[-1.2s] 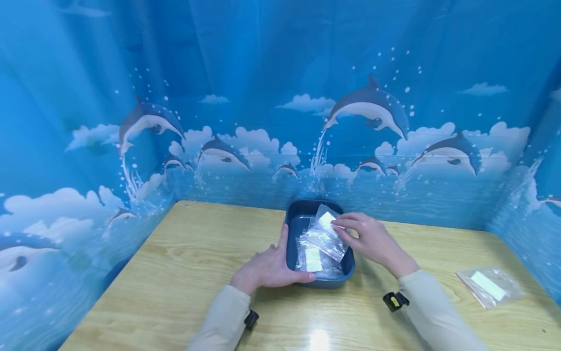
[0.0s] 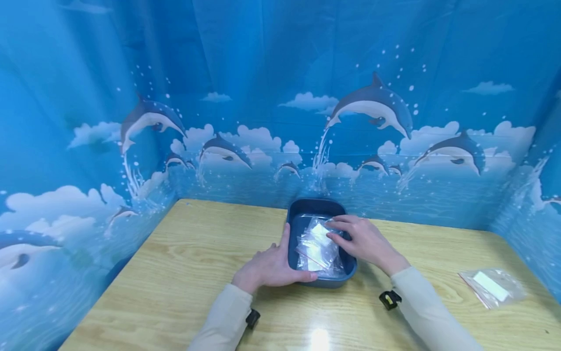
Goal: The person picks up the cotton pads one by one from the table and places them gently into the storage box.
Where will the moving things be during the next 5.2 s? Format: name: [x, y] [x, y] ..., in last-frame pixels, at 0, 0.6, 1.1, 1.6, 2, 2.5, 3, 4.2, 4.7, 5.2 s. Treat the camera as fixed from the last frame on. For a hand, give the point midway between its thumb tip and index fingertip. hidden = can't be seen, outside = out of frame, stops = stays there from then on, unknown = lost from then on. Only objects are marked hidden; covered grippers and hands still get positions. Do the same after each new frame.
right hand: [326, 232] [342, 233] [363, 239] [384, 245] [397, 249] [418, 255] [443, 258] [496, 283] unknown

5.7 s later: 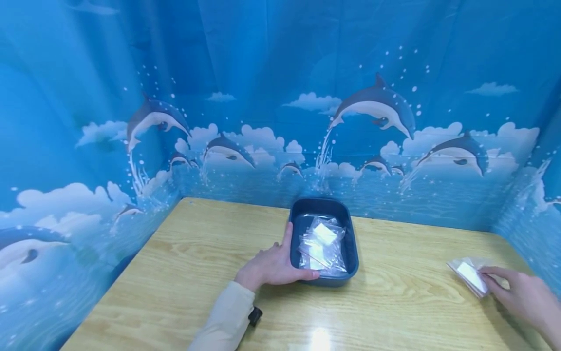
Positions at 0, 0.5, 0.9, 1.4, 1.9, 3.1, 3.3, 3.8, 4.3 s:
cotton pad in clear zip bag: [471, 276] [448, 262] [429, 259] [415, 253] [400, 246] [348, 236] [340, 235] [323, 238] [317, 244]
right hand: [483, 273] [460, 263] [440, 259] [427, 252] [411, 245] [356, 233] [348, 232] [333, 236] [321, 238]

